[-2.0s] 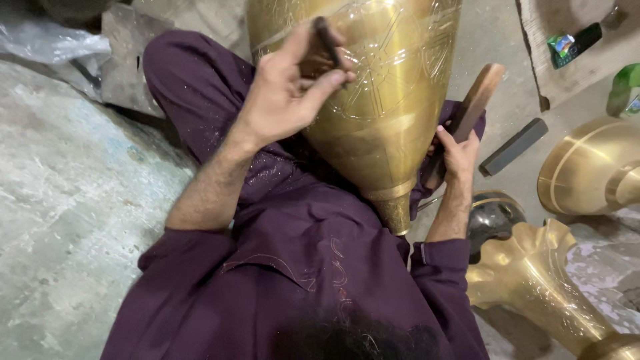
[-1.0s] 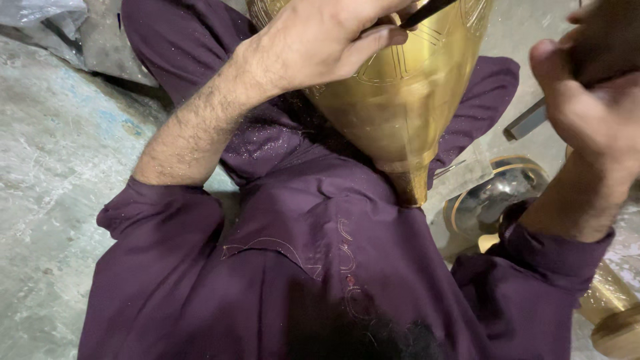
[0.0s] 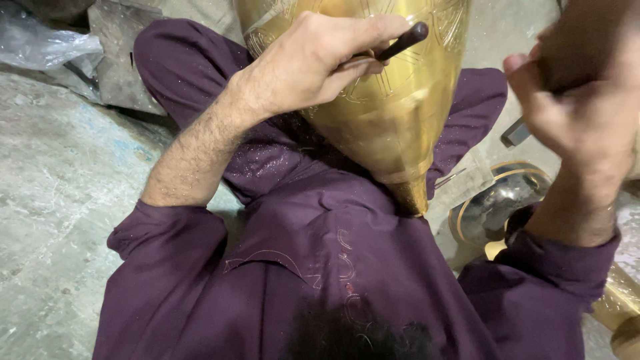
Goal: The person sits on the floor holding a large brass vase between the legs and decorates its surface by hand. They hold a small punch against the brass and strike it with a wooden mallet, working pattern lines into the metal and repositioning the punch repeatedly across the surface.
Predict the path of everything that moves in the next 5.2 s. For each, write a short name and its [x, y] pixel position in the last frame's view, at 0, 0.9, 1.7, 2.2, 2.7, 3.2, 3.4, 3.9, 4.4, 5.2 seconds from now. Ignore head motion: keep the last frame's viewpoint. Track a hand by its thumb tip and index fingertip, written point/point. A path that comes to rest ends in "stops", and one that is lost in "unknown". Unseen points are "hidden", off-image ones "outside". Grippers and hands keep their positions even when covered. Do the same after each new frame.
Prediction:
small dark metal punch: [398, 44] [394, 25] [395, 34] [398, 33] [390, 44] [386, 39] [387, 41] [384, 46] [382, 57] [378, 59]
wooden mallet stick: [582, 45] [470, 65] [613, 17] [561, 33] [504, 38] outside [598, 16] [575, 29] [506, 49] [512, 62]
large engraved brass vase: [370, 90] [368, 83] [369, 67] [374, 62] [372, 62] [365, 65] [366, 64] [364, 69] [366, 71] [364, 65]
left hand: [377, 69]/[402, 28] [368, 54]/[395, 5] [380, 58]/[410, 11] [377, 57]/[411, 11] [375, 67]/[410, 18] [373, 65]/[400, 19] [372, 66]/[403, 15] [366, 70]/[398, 29] [369, 77]/[393, 44] [364, 79]/[394, 42]
right hand: [521, 72]/[551, 49] [469, 101]/[502, 78] [519, 64]/[573, 44] [529, 53]/[556, 43] [545, 53]/[564, 33] [522, 56]/[572, 26] [518, 54]/[563, 37] [521, 59]/[576, 26] [553, 81]/[568, 58] [531, 57]/[577, 35]

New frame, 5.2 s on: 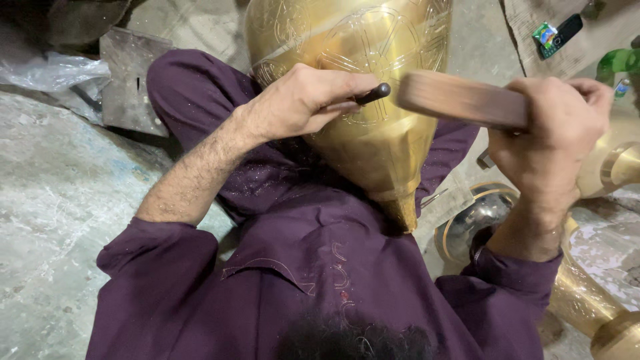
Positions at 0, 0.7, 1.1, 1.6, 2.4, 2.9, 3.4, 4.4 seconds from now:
small dark metal punch: [369, 96] [365, 99] [369, 117] [375, 142] [339, 53] [346, 34] [359, 39] [369, 54]
wooden mallet stick: [472, 101] [526, 105] [479, 127] [452, 173] [463, 160] [423, 83] [435, 81] [473, 51]
large engraved brass vase: [358, 100] [354, 93] [356, 86] [362, 89] [354, 91] [341, 70] [349, 91] [351, 108]
left hand: [357, 111]/[382, 84] [355, 113]/[379, 89] [344, 116]/[384, 108] [349, 132]/[387, 142] [340, 75]/[355, 37] [343, 63]/[349, 13] [357, 66]/[360, 17] [349, 75]/[366, 39]
right hand: [486, 98]/[517, 84] [489, 110]/[504, 100] [474, 119]/[493, 108] [441, 139]/[456, 145] [422, 146]/[436, 143] [422, 115]/[435, 102] [441, 116]/[461, 99] [485, 75]/[500, 55]

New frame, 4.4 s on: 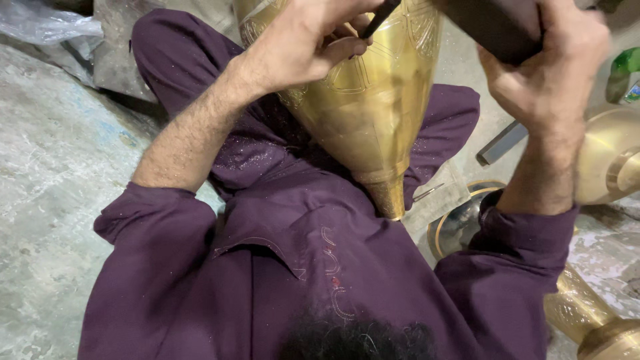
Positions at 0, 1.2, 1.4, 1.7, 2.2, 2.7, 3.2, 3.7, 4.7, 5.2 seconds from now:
small dark metal punch: [378, 20] [387, 42] [387, 41] [387, 47] [384, 40] [380, 30] [352, 20] [321, 28] [308, 41] [311, 34]
wooden mallet stick: [492, 22] [500, 61] [511, 65] [489, 62] [578, 45] [494, 32] outside outside outside outside
large engraved brass vase: [355, 80] [350, 79] [351, 78] [350, 77] [351, 77] [347, 75] [343, 58] [337, 58] [328, 64] [326, 65]
left hand: [355, 44]/outside [364, 60]/[398, 33] [369, 60]/[402, 31] [364, 63]/[402, 37] [365, 60]/[397, 27] [361, 48]/[389, 15] [346, 44]/[357, 0] [332, 51]/[318, 12] [321, 55]/[301, 27] [323, 51]/[303, 21]
right hand: [503, 51]/[523, 24] [503, 101]/[527, 80] [500, 99]/[528, 80] [497, 102]/[524, 83] [505, 76]/[538, 66] [515, 59]/[541, 46] [520, 12]/[544, 2] outside outside outside

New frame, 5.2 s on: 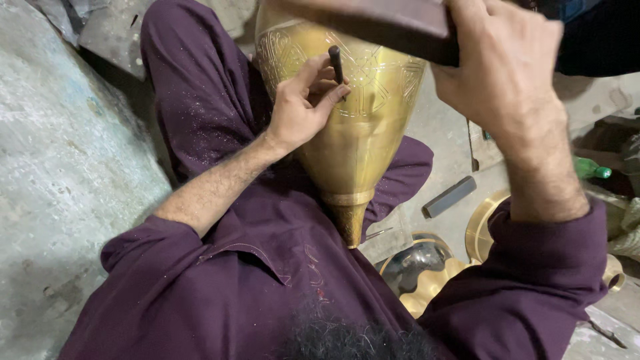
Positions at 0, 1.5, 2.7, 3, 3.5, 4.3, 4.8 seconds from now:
small dark metal punch: [338, 70] [376, 76] [374, 121] [395, 103] [387, 81] [401, 96] [388, 106]
wooden mallet stick: [380, 22] [482, 76] [414, 159] [430, 163] [453, 112] [431, 145] [496, 175]
large engraved brass vase: [344, 102] [347, 89] [346, 90] [351, 99] [370, 102] [372, 99] [361, 97]
left hand: [344, 89]/[335, 56] [359, 91]/[386, 64] [350, 120]/[382, 126] [367, 105]/[411, 102] [370, 96]/[397, 69] [378, 106]/[413, 90] [362, 105]/[402, 104]
right hand: [457, 47]/[462, 23] [451, 111]/[477, 109] [414, 174]/[428, 171] [406, 167]/[429, 164] [445, 138]/[466, 135] [424, 162]/[443, 160] [430, 166]/[445, 167]

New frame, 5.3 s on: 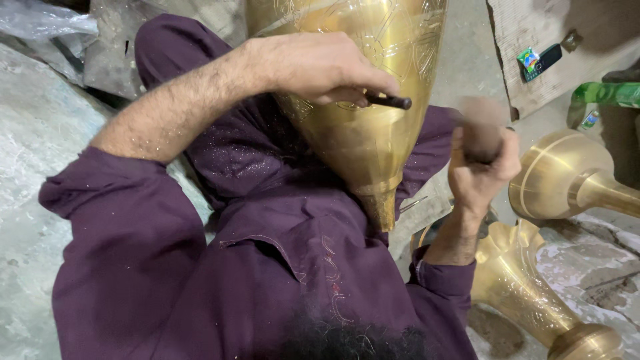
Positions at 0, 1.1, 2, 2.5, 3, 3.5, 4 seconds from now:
small dark metal punch: [386, 100] [333, 85] [309, 103] [296, 104] [304, 94] [312, 85] [355, 85]
wooden mallet stick: [482, 130] [447, 54] [311, 82] [361, 52] [288, 95] [343, 38] [423, 68]
large engraved brass vase: [355, 98] [332, 115] [329, 115] [330, 112] [335, 110] stops
left hand: [361, 110]/[396, 98] [334, 102]/[335, 68] [317, 109]/[301, 89] [313, 112]/[295, 97] [320, 105]/[315, 99] [325, 102]/[314, 77] [341, 102]/[362, 70]
right hand: [461, 134]/[479, 132] [475, 78]/[496, 67] [402, 75]/[393, 51] [452, 29]/[433, 20] [388, 65]/[369, 50] [419, 51]/[414, 29] [449, 83]/[473, 62]

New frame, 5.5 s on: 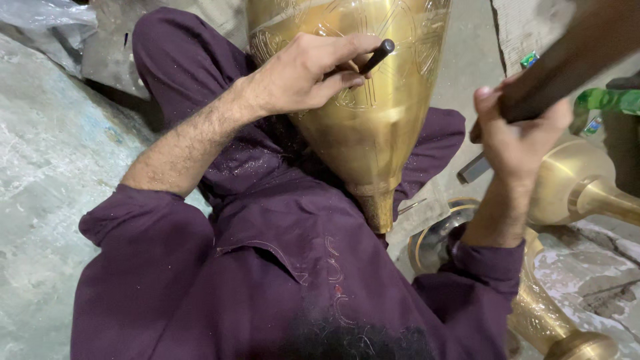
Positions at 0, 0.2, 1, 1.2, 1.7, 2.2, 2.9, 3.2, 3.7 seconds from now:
small dark metal punch: [373, 60] [373, 64] [372, 73] [374, 69] [329, 67] [364, 44] [359, 61] [348, 70] [340, 74]
wooden mallet stick: [560, 68] [462, 71] [461, 70] [471, 70] [432, 40] [441, 78] [548, 50] [506, 51] [494, 37]
large engraved brass vase: [356, 95] [356, 94] [354, 95] [353, 95] [353, 99] [349, 103] [347, 110] [343, 115] [341, 116]
left hand: [359, 81]/[383, 42] [362, 83]/[381, 49] [360, 89]/[382, 60] [359, 91]/[381, 55] [338, 83]/[337, 60] [358, 73]/[362, 21] [354, 77]/[352, 58] [348, 81]/[347, 70] [344, 85]/[339, 70]
right hand: [486, 97]/[507, 90] [492, 90]/[519, 74] [501, 95]/[519, 83] [509, 90]/[523, 81] [518, 77]/[533, 58] [449, 113]/[470, 98] [500, 74]/[510, 55] [495, 68]/[503, 63] [489, 51]/[498, 65]

